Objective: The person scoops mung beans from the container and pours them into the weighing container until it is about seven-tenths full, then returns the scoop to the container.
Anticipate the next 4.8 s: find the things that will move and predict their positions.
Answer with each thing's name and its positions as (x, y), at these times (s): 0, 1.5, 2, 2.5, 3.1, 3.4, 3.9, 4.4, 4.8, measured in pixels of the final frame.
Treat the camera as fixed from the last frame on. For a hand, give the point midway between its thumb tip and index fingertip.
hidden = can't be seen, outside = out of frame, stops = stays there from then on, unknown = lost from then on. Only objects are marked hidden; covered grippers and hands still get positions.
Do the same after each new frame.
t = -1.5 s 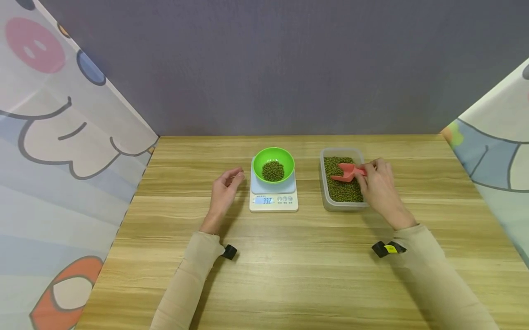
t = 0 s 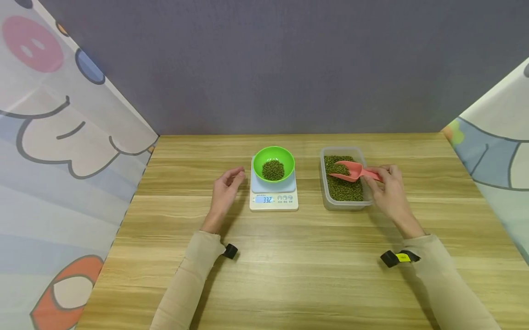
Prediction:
red plastic scoop: (355, 171) (360, 163) (339, 153) (307, 149) (300, 147) (298, 148) (300, 148) (322, 155) (346, 163)
right hand: (371, 175) (378, 166) (355, 154) (320, 149) (310, 145) (308, 144) (311, 145) (337, 155) (363, 165)

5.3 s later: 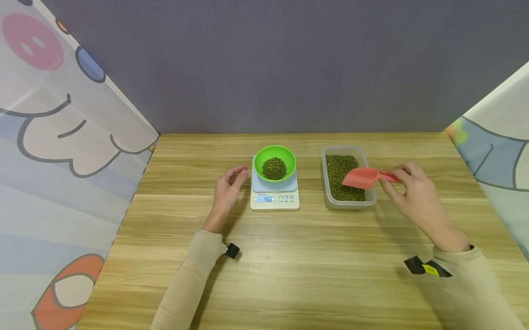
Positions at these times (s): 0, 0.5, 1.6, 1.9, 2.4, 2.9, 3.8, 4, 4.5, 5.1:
red plastic scoop: (369, 177) (367, 187) (357, 180) (354, 176) (353, 174) (356, 174) (362, 171) (362, 171) (365, 167) (344, 154)
right hand: (388, 180) (382, 189) (371, 183) (368, 178) (365, 175) (369, 178) (376, 178) (377, 177) (381, 173) (360, 156)

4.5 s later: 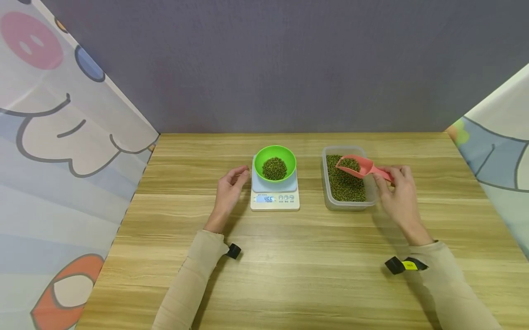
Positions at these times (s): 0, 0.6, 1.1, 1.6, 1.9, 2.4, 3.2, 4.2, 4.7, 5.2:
red plastic scoop: (365, 167) (345, 154) (314, 152) (303, 149) (301, 149) (298, 152) (319, 156) (360, 175) (362, 182) (359, 182)
right hand: (381, 173) (361, 156) (326, 151) (313, 148) (312, 147) (308, 151) (334, 157) (378, 180) (379, 186) (375, 185)

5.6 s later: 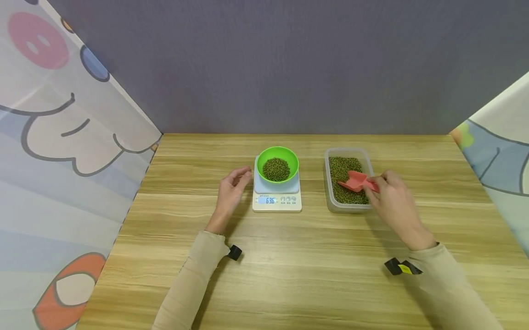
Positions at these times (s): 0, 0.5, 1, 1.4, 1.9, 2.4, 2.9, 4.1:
red plastic scoop: (358, 182) (356, 179) (355, 177) (353, 176) (354, 175) (357, 175) (361, 174) (360, 166)
right hand: (373, 185) (370, 182) (365, 182) (362, 180) (364, 180) (368, 183) (374, 182) (375, 173)

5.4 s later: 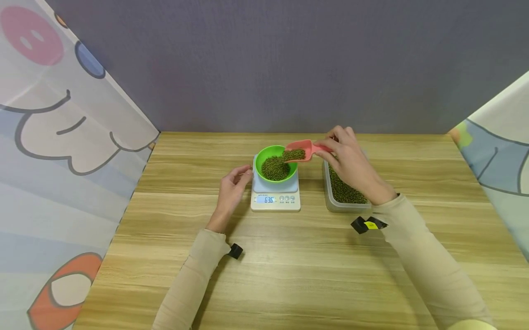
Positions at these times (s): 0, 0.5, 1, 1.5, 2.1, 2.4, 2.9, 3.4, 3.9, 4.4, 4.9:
red plastic scoop: (306, 150) (304, 149) (303, 149) (316, 152) (353, 167) (360, 171) (363, 184) (362, 188) (357, 183) (354, 178) (351, 173)
right hand: (317, 149) (316, 148) (314, 148) (329, 153) (368, 172) (376, 179) (378, 188) (376, 193) (371, 188) (365, 181) (361, 176)

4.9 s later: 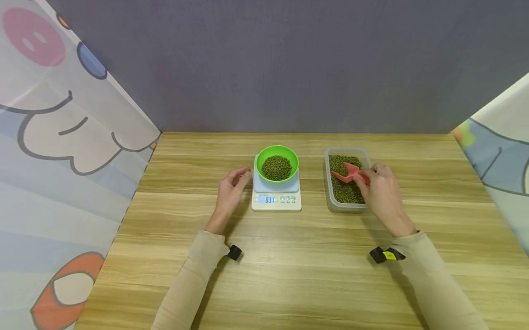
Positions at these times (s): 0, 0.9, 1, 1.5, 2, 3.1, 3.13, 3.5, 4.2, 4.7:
red plastic scoop: (352, 173) (351, 172) (352, 172) (356, 171) (360, 171) (352, 158) (350, 158) (326, 155) (305, 151) (302, 152)
right hand: (362, 176) (362, 178) (363, 178) (370, 179) (374, 180) (367, 165) (365, 165) (338, 159) (317, 151) (313, 150)

